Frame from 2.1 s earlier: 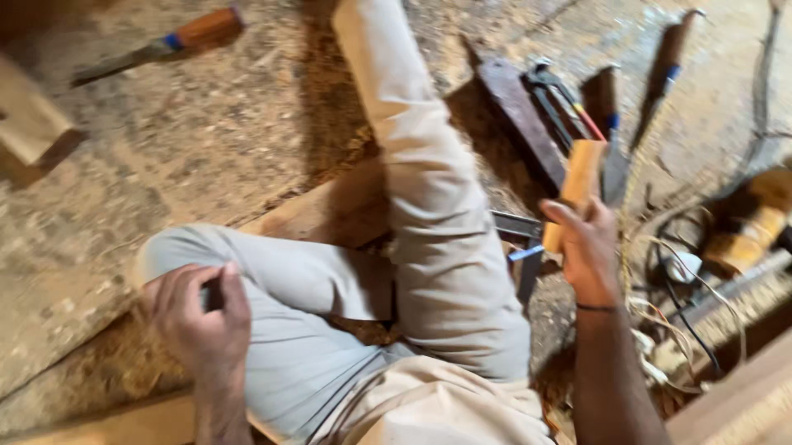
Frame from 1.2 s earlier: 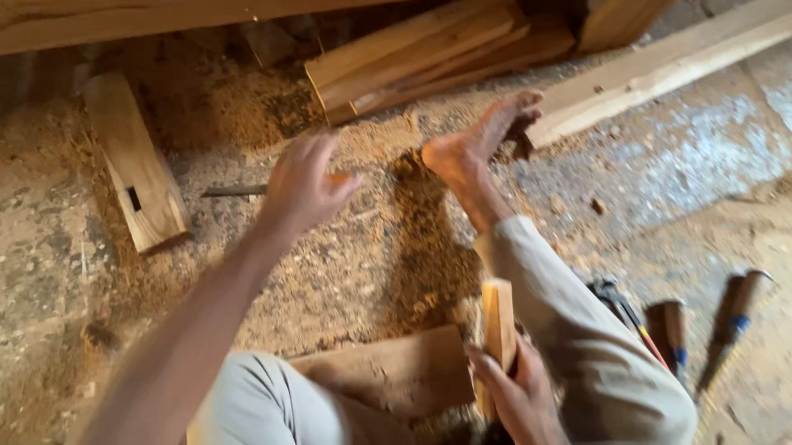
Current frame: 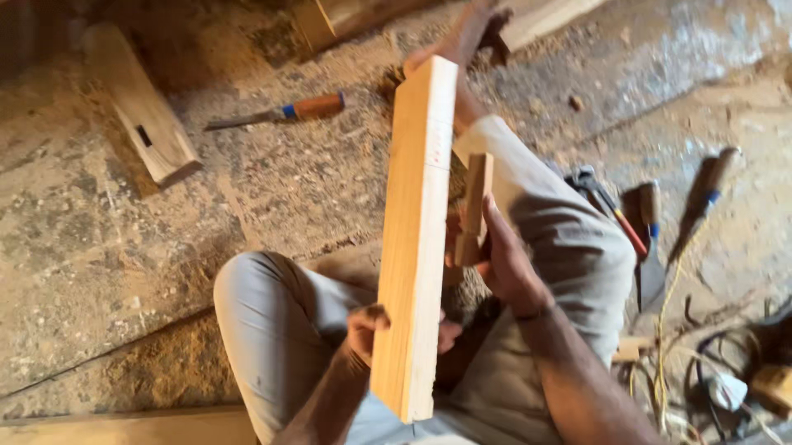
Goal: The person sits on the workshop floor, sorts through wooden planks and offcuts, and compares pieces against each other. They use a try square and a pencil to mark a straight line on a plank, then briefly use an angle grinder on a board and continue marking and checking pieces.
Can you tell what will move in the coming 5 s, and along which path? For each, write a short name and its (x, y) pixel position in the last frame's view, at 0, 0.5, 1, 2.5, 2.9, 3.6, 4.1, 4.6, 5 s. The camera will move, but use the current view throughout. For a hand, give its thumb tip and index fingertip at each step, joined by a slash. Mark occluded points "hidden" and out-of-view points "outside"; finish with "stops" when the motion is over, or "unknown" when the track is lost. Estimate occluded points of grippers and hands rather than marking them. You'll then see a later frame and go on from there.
small wooden marking gauge: (474, 210) (460, 204) (372, 213) (374, 140) (508, 205) (453, 205) (428, 211) (429, 232) (440, 235)
short pale wooden plank: (415, 241) (388, 280) (394, 264) (409, 260) (367, 255) (66, 221) (83, 198) (106, 201) (106, 201)
long plank with dark-streaked edge: (377, 12) (377, 12) (377, 12) (377, 12) (377, 12) (377, 12) (377, 12) outside outside
left hand: (381, 306)/(434, 308) (390, 316)/(425, 312) (387, 299)/(425, 315) (404, 291)/(443, 303) (354, 293)/(389, 315) (93, 246)/(100, 261) (133, 251)/(91, 242) (345, 49)/outside (354, 90)/(321, 24)
right hand: (487, 197)/(451, 218) (462, 215)/(456, 205) (387, 218)/(375, 204) (385, 149)/(380, 131) (507, 214)/(496, 211) (460, 211)/(455, 217) (438, 221)/(431, 220) (446, 241)/(436, 244) (453, 243)/(445, 243)

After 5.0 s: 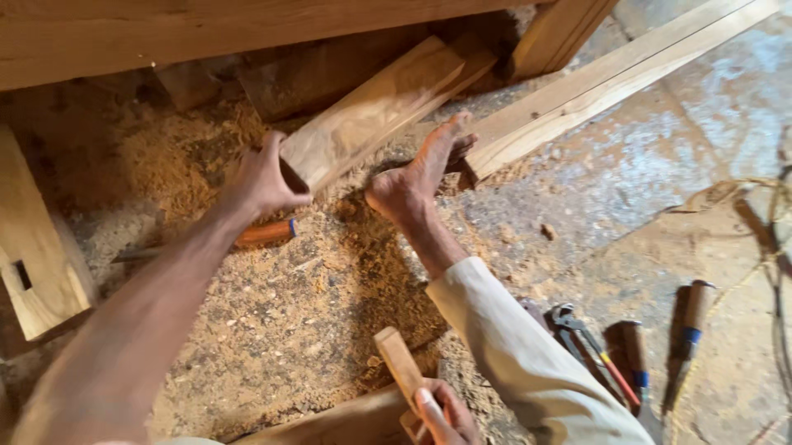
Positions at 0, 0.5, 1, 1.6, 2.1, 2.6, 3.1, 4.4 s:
small wooden marking gauge: (406, 377) (447, 346) (447, 354) (379, 398) (409, 343) (414, 336) (422, 337) (427, 325)
long plank with dark-streaked edge: (369, 117) (284, 437) outside (328, 419) (349, 406) outside (167, 428) (234, 368)
flat light-brown wooden plank: (452, 77) (326, 141) (315, 234) stops
left hand: (307, 210)/(272, 138) (223, 397)/(300, 389) outside outside outside outside outside/(63, 412) (238, 374)/(231, 351)
right hand: (422, 390)/(412, 386) (463, 366)/(444, 359) (466, 359)/(439, 359) (400, 408)/(398, 393) (416, 353)/(411, 353) (425, 346)/(416, 349) (437, 343)/(426, 352) (414, 351)/(422, 348)

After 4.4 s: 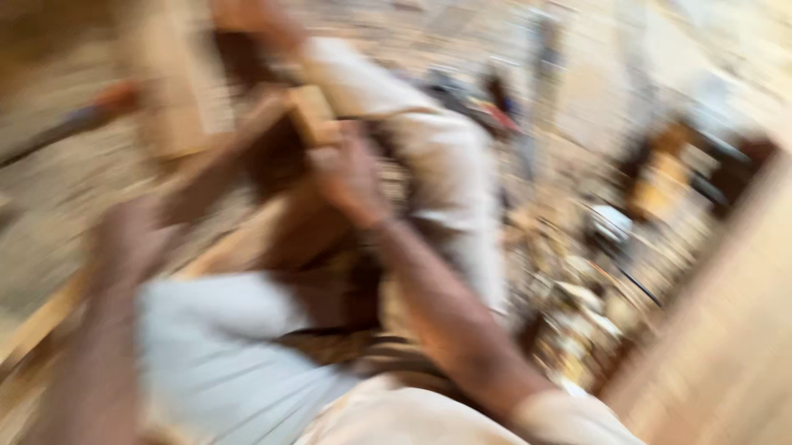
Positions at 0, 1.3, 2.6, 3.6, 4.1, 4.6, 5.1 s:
small wooden marking gauge: (317, 124) (333, 141) stops
long plank with dark-streaked edge: (161, 216) (158, 211) (158, 211) (203, 182) (131, 165) (150, 166) (143, 169)
yellow angle grinder: (662, 173) (624, 183) (328, 163) (310, 132) (336, 104) (200, 141) (227, 89)
left hand: (178, 232)/(163, 218) (204, 193)/(153, 161) (268, 233)/(260, 237) (157, 265)/(118, 248) (121, 268)/(71, 265) (92, 259)/(91, 260) (111, 264)/(90, 262)
right hand: (318, 155)/(324, 150) (248, 99)/(222, 44) (320, 237)/(326, 181) (274, 180)/(265, 132) (288, 155)/(281, 111) (178, 182)/(161, 140) (204, 138)/(194, 94)

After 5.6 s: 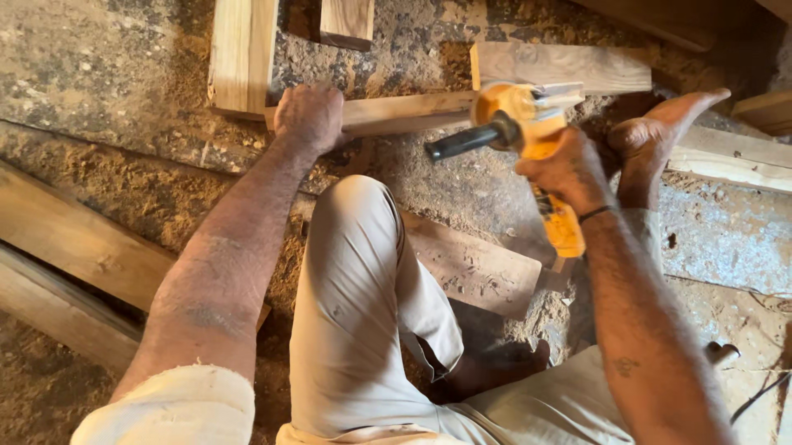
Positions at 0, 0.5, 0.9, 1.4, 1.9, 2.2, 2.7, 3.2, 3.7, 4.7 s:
yellow angle grinder: (541, 151) (525, 153) (588, 151) (530, 143) (516, 148) (586, 149) (578, 152) (565, 144) (546, 141) (594, 148)
left hand: (342, 135)/(331, 104) (335, 133)/(318, 106) (352, 142)/(324, 107) (333, 130)/(314, 105) (324, 122)/(317, 104) (345, 140)/(315, 102) (339, 137)/(318, 105) (343, 136)/(320, 110) (336, 124)/(326, 109) (350, 140)/(328, 103)
right hand: (514, 168)/(538, 142) (506, 171)/(525, 144) (563, 155)/(585, 136) (513, 158)/(528, 136) (507, 160)/(522, 139) (571, 138)/(593, 121) (555, 153)/(577, 134) (546, 156)/(567, 133) (525, 157)/(547, 126) (568, 158)/(588, 140)

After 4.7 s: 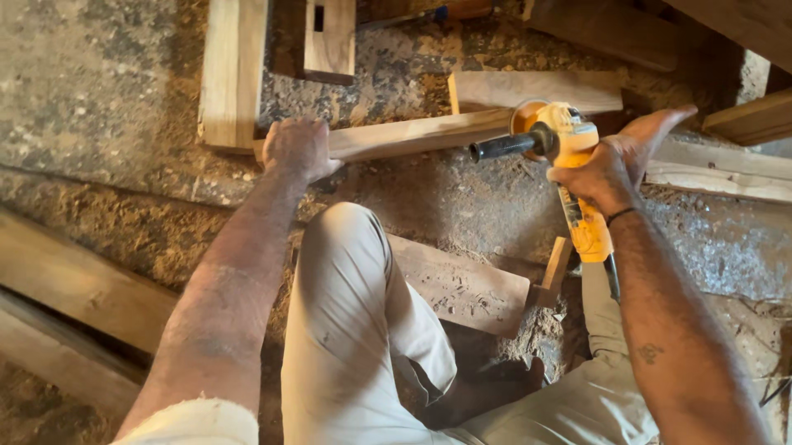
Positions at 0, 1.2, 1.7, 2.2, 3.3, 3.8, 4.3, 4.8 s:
long plank with dark-streaked edge: (411, 136) (413, 133) (394, 112) (394, 112) (394, 112) (394, 112) (363, 122) (418, 325)
yellow angle grinder: (574, 167) (618, 153) outside outside outside outside outside outside
left hand: (338, 170)/(316, 136) (338, 167)/(316, 139) (484, 264)/(502, 212) outside unknown
right hand: (550, 178)/(568, 160) (594, 155)/(627, 133) outside outside/(779, 417) outside outside outside outside/(530, 412)

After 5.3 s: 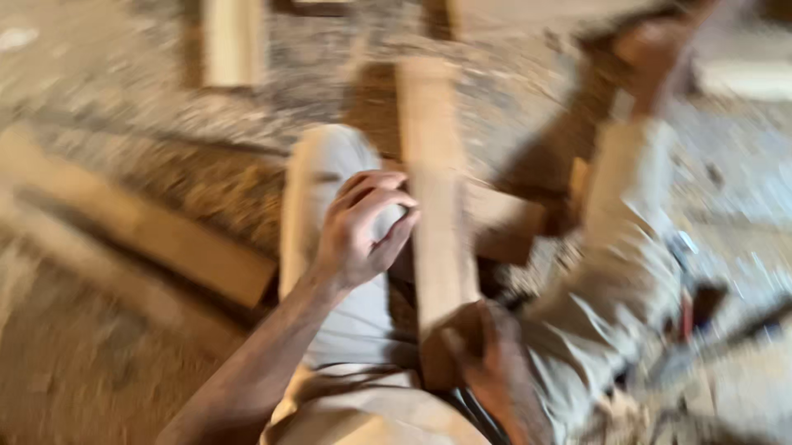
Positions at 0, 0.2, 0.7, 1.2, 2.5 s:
long plank with dark-streaked edge: (438, 216) (458, 212) (459, 208) (456, 212) (441, 205)
wooden plank with dark knot: (136, 220) (136, 220) (136, 220) (126, 235) (470, 242)
left hand: (412, 217)/(404, 200) (298, 231)/(264, 211) (232, 244)/(159, 239) (200, 280)/(115, 252) (426, 205)/(486, 243)
right hand: (454, 330)/(485, 295) (467, 282)/(487, 251) (466, 260)/(478, 235) (476, 258)/(483, 244) (490, 253)/(474, 233)

